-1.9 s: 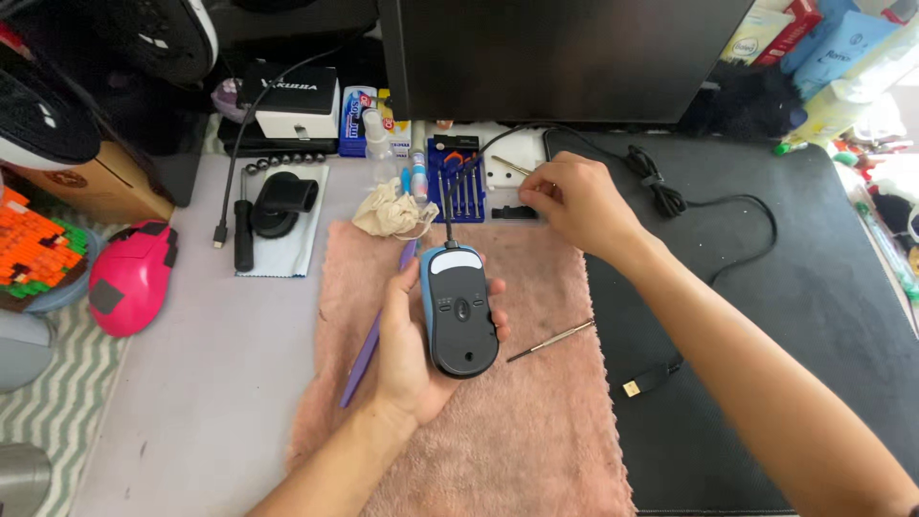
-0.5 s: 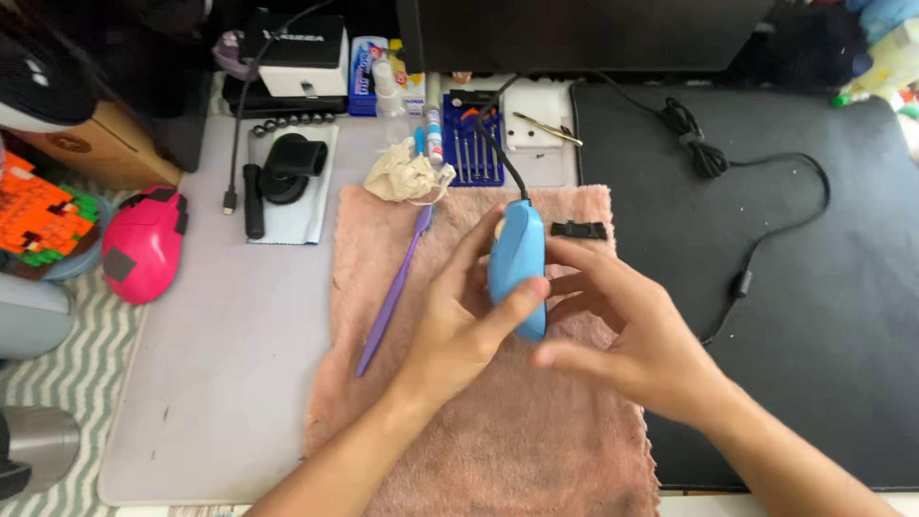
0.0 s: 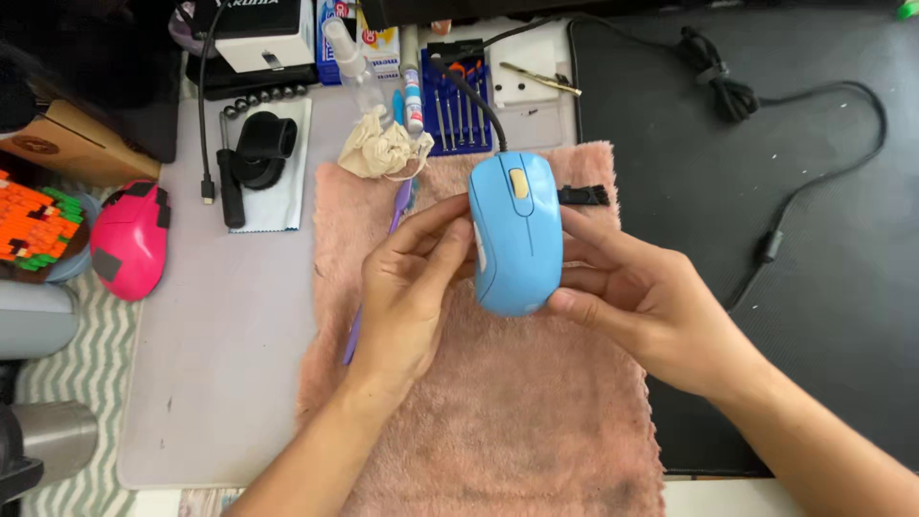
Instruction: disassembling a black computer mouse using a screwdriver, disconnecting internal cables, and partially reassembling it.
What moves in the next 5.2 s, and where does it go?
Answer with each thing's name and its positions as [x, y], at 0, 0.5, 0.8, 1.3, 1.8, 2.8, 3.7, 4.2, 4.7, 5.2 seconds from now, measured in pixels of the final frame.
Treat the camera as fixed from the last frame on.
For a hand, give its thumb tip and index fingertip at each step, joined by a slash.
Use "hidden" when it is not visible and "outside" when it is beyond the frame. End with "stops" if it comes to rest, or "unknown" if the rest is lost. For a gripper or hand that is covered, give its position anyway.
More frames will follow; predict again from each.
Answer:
black mouse base with circuit board: hidden [511, 342] [517, 324] [534, 260] [531, 280] [524, 290] [532, 274] [529, 282] stops
blue mouse top shell: [515, 233] [516, 268] [523, 286] [577, 249] [565, 267] [554, 280] [564, 264] [563, 271] [554, 278] [559, 279]
left hand: [464, 231]/[472, 199] [471, 248]/[481, 200] [498, 279]/[501, 207] [564, 388]/[510, 184] [562, 380]/[497, 186] [550, 380]/[523, 204] [549, 362]/[500, 181] [538, 375]/[502, 188] [536, 380]/[525, 225] [539, 378]/[529, 235]
right hand: [558, 306]/[544, 205] [574, 321]/[518, 260] [562, 363]/[517, 335] [578, 324]/[514, 254] [576, 317]/[526, 293] [553, 336]/[524, 263] [555, 333]/[531, 237] [551, 341]/[533, 246] [543, 351]/[531, 249] [546, 351]/[531, 251]

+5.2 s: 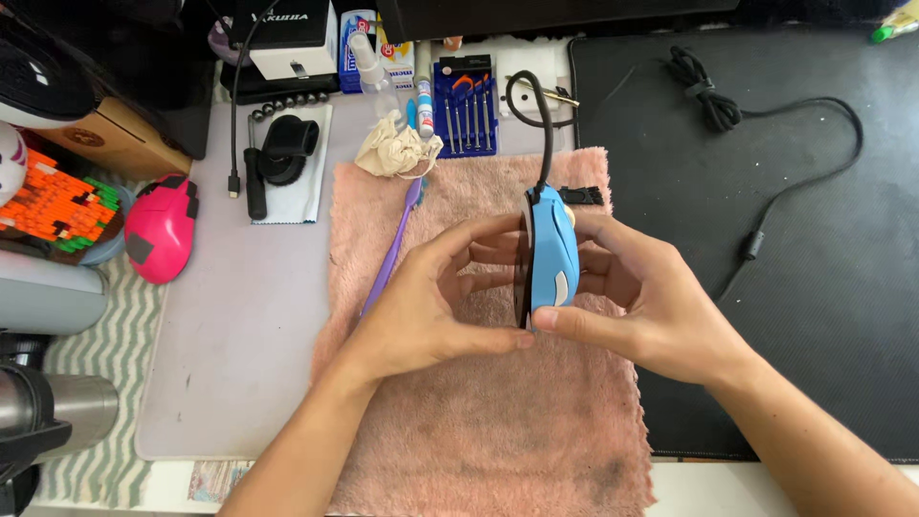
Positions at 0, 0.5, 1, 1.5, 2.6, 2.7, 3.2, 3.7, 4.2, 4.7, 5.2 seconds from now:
black mouse base with circuit board: [524, 263] [535, 255] [535, 255] [532, 256] [525, 251] [523, 251] [505, 244] [477, 226] [488, 251] [496, 282] [493, 287]
blue mouse top shell: [553, 256] [565, 247] [567, 249] [566, 249] [559, 249] [559, 247] [585, 214] [589, 209] [570, 222] [558, 232] [557, 237]
white ribbon cable: hidden hidden hidden hidden hidden hidden hidden [534, 261] [518, 280] [526, 313] [519, 298]
left hand: [533, 342]/[527, 218] [545, 336]/[537, 225] [535, 332]/[533, 230] [533, 329]/[532, 235] [526, 325]/[527, 247] [522, 324]/[526, 246] [506, 323]/[513, 247] [469, 274]/[499, 214] [494, 279]/[515, 253] [518, 330]/[538, 234] [514, 329]/[540, 236]
right hand: [540, 318]/[529, 233] [547, 312]/[540, 235] [549, 313]/[542, 237] [547, 312]/[540, 238] [543, 302]/[528, 234] [543, 302]/[532, 234] [579, 256]/[569, 216] [602, 246]/[574, 233] [606, 221]/[558, 218] [594, 221]/[539, 209] [591, 225]/[539, 216]

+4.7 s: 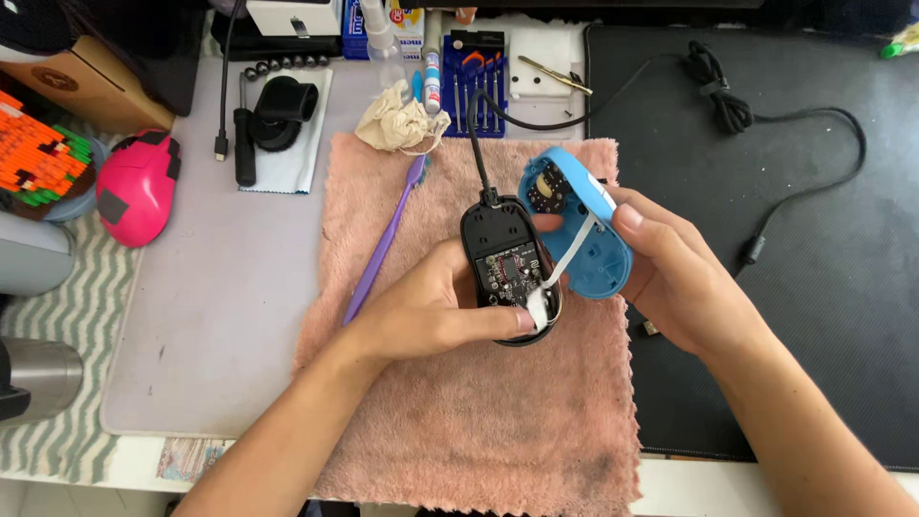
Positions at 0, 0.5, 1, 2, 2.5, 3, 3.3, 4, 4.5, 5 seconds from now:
black mouse base with circuit board: [510, 269] [507, 273] [506, 271] [494, 251] [501, 249] [512, 253] [515, 252] stops
white ribbon cable: [538, 303] [534, 287] [533, 284] [537, 314] [553, 309] [543, 273] [538, 263] [581, 269] [602, 250] [602, 256]
left hand: [532, 319]/[557, 222] [529, 318]/[559, 224] [526, 316]/[557, 224] [527, 312]/[534, 185] [528, 324]/[525, 192] [518, 306]/[532, 198] [523, 297]/[533, 223] [513, 285]/[537, 262] [505, 278]/[538, 261] [508, 260]/[542, 266]
right hand: [618, 212]/[556, 196] [614, 216]/[555, 204] [618, 219]/[556, 207] [601, 238]/[567, 196] [587, 228]/[573, 194] [595, 235]/[582, 216] [553, 306]/[547, 276] [534, 301]/[552, 298] [548, 289]/[557, 279] [545, 285]/[560, 278]

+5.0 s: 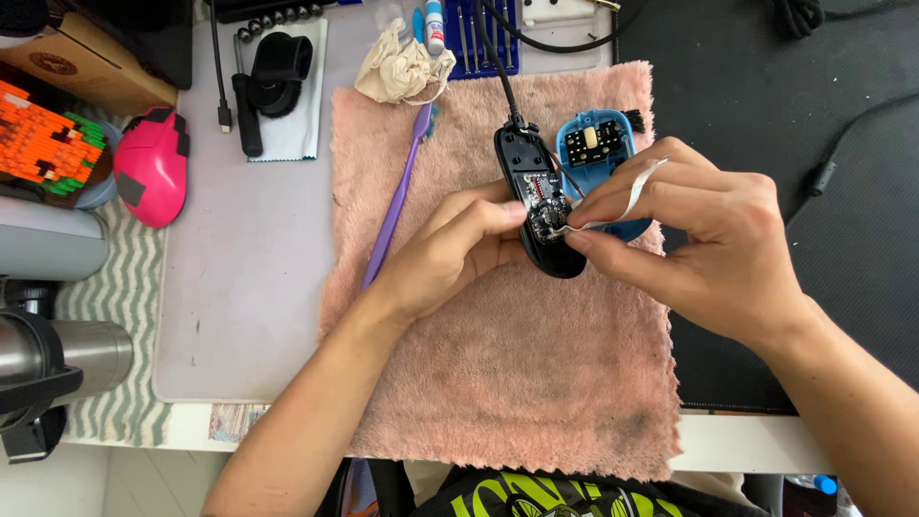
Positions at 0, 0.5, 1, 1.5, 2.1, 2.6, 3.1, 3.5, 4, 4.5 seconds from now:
black mouse base with circuit board: [538, 203] [545, 195] [533, 207] [535, 200] [532, 199] [532, 204] [520, 184] [518, 192] [508, 196] [505, 202]
white ribbon cable: [632, 197] [644, 210] [622, 210] [627, 220] [620, 233] [618, 229] [687, 158] [674, 100] [610, 84] outside
left hand: [524, 211]/[564, 214] [532, 196]/[573, 222] [517, 209]/[507, 233] [520, 207]/[538, 227] [522, 207]/[520, 234] [513, 207]/[505, 231] [501, 185]/[532, 202] [478, 181]/[509, 176] [511, 171]/[523, 202] [524, 186]/[540, 185]
right hand: [566, 235]/[584, 226] [571, 219]/[591, 226] [554, 237]/[575, 239] [555, 233]/[573, 238] [556, 237]/[570, 239] [552, 238]/[563, 239] [598, 192]/[614, 196] [632, 145]/[630, 159] [630, 105]/[641, 108] [548, 7]/[558, 9]

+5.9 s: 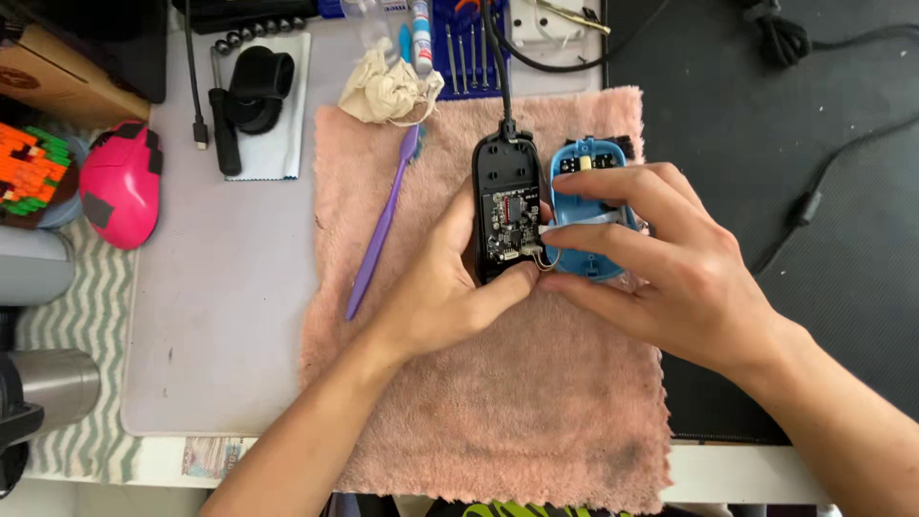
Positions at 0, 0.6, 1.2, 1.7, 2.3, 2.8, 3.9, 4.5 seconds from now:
black mouse base with circuit board: [508, 210] [507, 213] [534, 233] [545, 243] [545, 256] [489, 205] [489, 215] [495, 218]
left hand: [536, 270]/[538, 189] [526, 258]/[536, 200] [547, 292]/[541, 161] [548, 298]/[559, 167] [565, 295]/[566, 179] [513, 223]/[488, 134] [474, 202]/[513, 154] [484, 208]/[523, 175]
right hand: [544, 279]/[554, 239] [548, 263]/[544, 256] [553, 254]/[560, 243] [566, 252]/[568, 250] [576, 250]/[575, 248] [596, 213]/[595, 204] [587, 242]/[583, 233] [596, 209]/[593, 209]

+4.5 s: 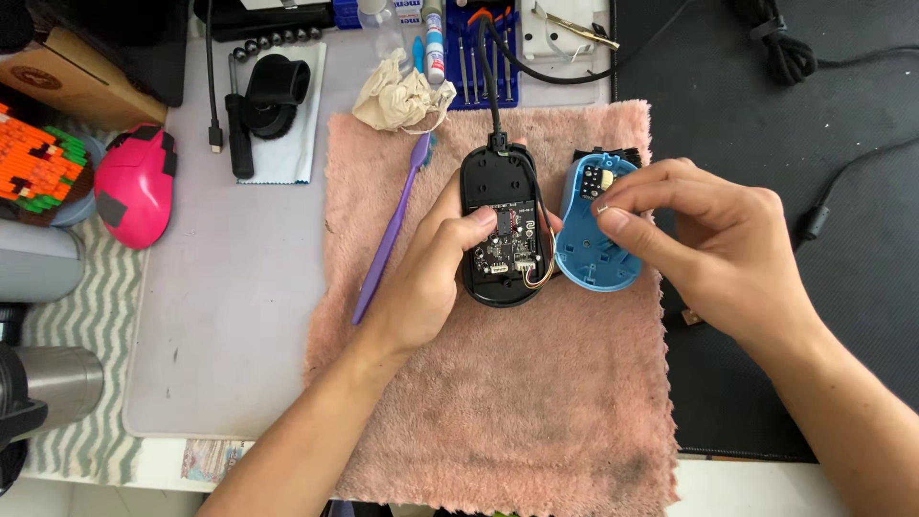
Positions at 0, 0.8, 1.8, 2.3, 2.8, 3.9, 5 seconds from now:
black mouse base with circuit board: [503, 225] [503, 226] [509, 220] [506, 209] [478, 210] [540, 300] [476, 258]
black USB mouse cable: [788, 57] [788, 57] [807, 58] [831, 47] [845, 28] [836, 39] outside
left hand: [492, 215]/[531, 184] [508, 254]/[530, 148] [525, 256]/[547, 232] [520, 261]/[538, 237] [499, 251]/[519, 223] [538, 266]/[588, 290] [466, 209]/[491, 185]
right hand: [603, 219]/[600, 218] [596, 233]/[587, 232] [549, 275]/[548, 265] [546, 285]/[541, 276] [587, 237]/[587, 233] [651, 215]/[634, 230] outside

